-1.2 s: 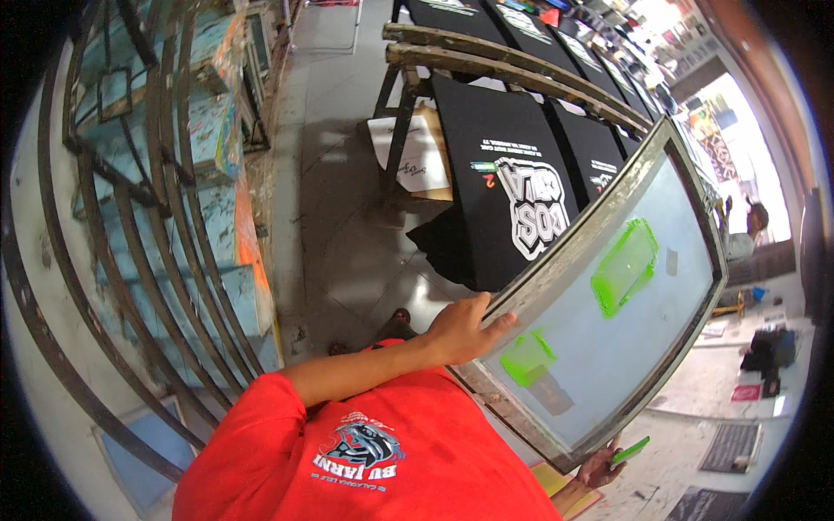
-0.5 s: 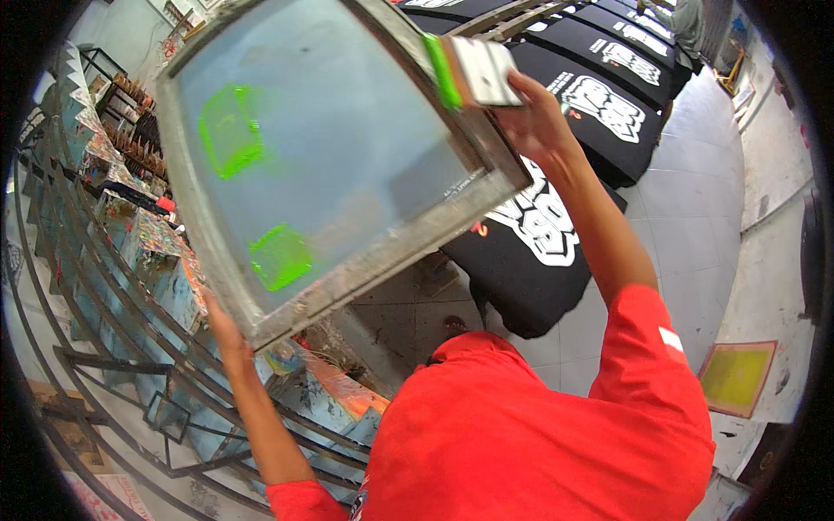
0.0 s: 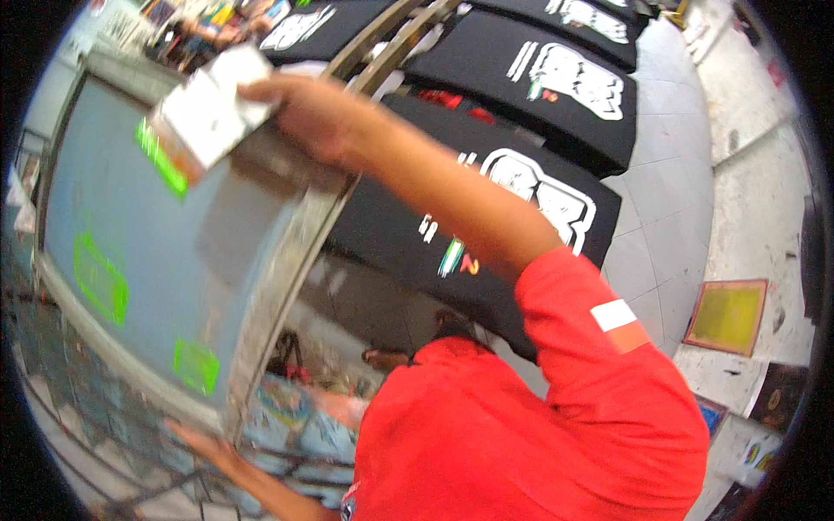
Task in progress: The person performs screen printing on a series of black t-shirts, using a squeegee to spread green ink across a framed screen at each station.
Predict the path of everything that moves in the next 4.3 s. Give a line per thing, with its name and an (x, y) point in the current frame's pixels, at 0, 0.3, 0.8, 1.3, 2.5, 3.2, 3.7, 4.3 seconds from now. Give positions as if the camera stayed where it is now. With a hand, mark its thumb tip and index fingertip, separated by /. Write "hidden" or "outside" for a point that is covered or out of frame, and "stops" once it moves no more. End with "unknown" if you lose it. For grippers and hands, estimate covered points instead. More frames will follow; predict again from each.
framed printing screen with green ink patches: (169, 247) (159, 249) (172, 216) (159, 153) (150, 111) (146, 99) stops
metal-handled squeegee with green ink: (206, 117) (210, 176) (297, 126) (276, 104) (168, 109) (182, 60) (178, 52) (168, 62)
right hand: (240, 92)/(227, 103) (229, 153)/(222, 159) (305, 125)/(304, 119) (275, 102)/(277, 94) (169, 113)/(171, 110) (184, 56)/(180, 61) (178, 48)/(177, 51) (169, 58)/(169, 62)

